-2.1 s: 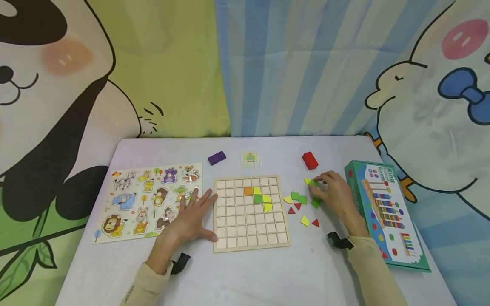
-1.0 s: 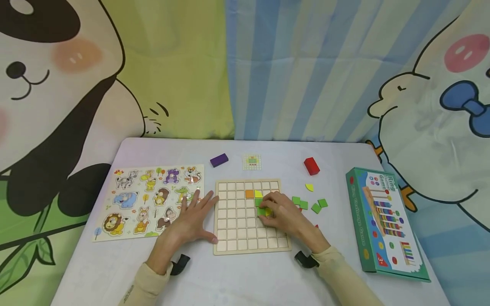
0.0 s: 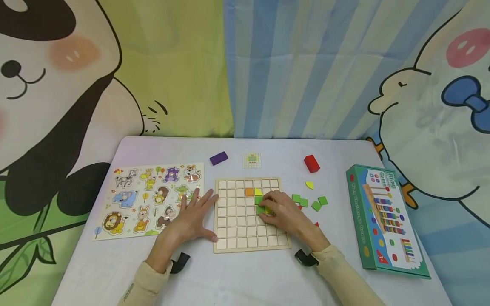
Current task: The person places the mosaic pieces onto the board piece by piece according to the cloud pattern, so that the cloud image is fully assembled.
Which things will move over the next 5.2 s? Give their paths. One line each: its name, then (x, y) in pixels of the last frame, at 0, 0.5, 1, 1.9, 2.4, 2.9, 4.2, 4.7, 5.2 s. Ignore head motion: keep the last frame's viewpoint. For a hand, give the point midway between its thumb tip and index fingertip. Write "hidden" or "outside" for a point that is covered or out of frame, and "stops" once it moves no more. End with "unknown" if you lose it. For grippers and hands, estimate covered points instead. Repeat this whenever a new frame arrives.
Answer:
green square mosaic tile: (303, 202) (303, 202) (303, 202) (304, 202) (303, 202) (302, 200) (251, 201) stops
right hand: (258, 213) (257, 213) (273, 204) (304, 203) (305, 206) (302, 204) (250, 203) (253, 203) (273, 200)

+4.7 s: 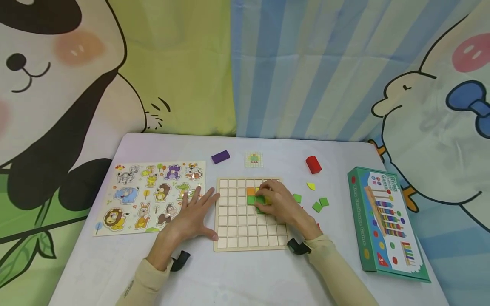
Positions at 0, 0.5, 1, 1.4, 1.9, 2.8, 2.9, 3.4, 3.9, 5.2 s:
green square mosaic tile: (297, 198) (297, 198) (297, 198) (296, 198) (297, 197) (261, 198) (255, 200) (252, 208) stops
right hand: (254, 202) (274, 200) (297, 202) (297, 201) (297, 200) (263, 202) (257, 204) (251, 211) (250, 212) (294, 191)

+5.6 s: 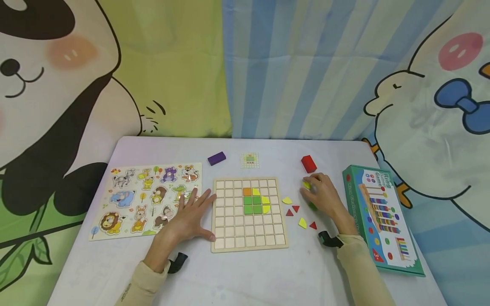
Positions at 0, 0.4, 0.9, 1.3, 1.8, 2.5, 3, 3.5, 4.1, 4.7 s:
yellow quarter-circle mosaic tile: (306, 184) (307, 185) (307, 184) (307, 185) (307, 185) (305, 186) (303, 188) (296, 185) (255, 185) (239, 192)
right hand: (301, 187) (305, 187) (308, 189) (307, 190) (308, 191) (305, 190) (305, 192) (297, 189) (257, 188) (240, 193)

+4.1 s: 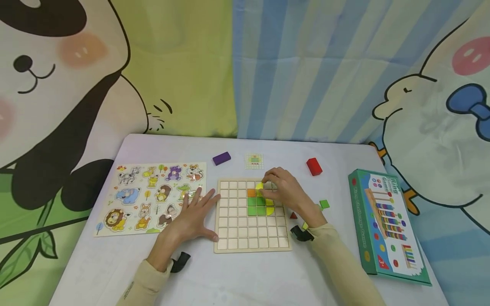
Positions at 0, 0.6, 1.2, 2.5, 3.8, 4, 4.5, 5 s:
yellow quarter-circle mosaic tile: (260, 186) (243, 193) stops
green square mosaic tile: (324, 204) (324, 204) (324, 204) hidden (323, 203) (316, 200) (284, 195) (250, 199)
right hand: (261, 190) (244, 194) (242, 196) (303, 194) (320, 205) (313, 202) (282, 198) (247, 200)

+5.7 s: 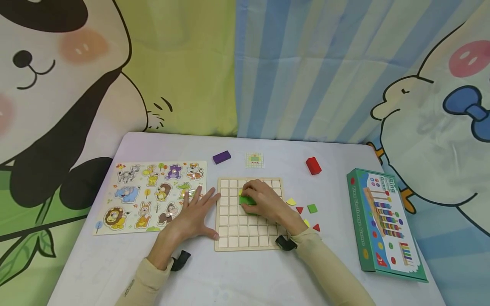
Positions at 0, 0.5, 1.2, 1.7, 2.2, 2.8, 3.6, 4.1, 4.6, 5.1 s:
green square mosaic tile: (312, 208) (312, 208) (312, 208) (313, 208) (313, 207) (311, 207) (307, 207) (284, 198) (247, 204) (243, 208)
right hand: (240, 202) (256, 199) (302, 202) (312, 209) (311, 210) (311, 211) (308, 210) (284, 202) (248, 207) (243, 212)

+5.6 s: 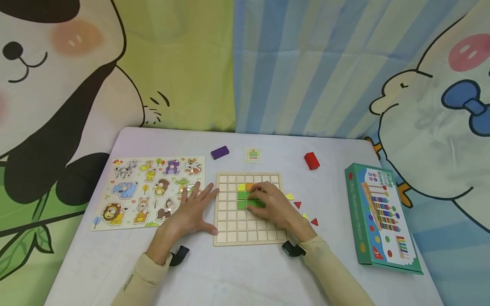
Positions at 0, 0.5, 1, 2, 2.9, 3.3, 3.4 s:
yellow quarter-circle mosaic tile: (289, 196) (289, 196) (290, 197) (292, 195) (291, 196) (277, 192) (271, 192)
right hand: (247, 205) (283, 198) (294, 200) (291, 200) (290, 200) (277, 197) (271, 196)

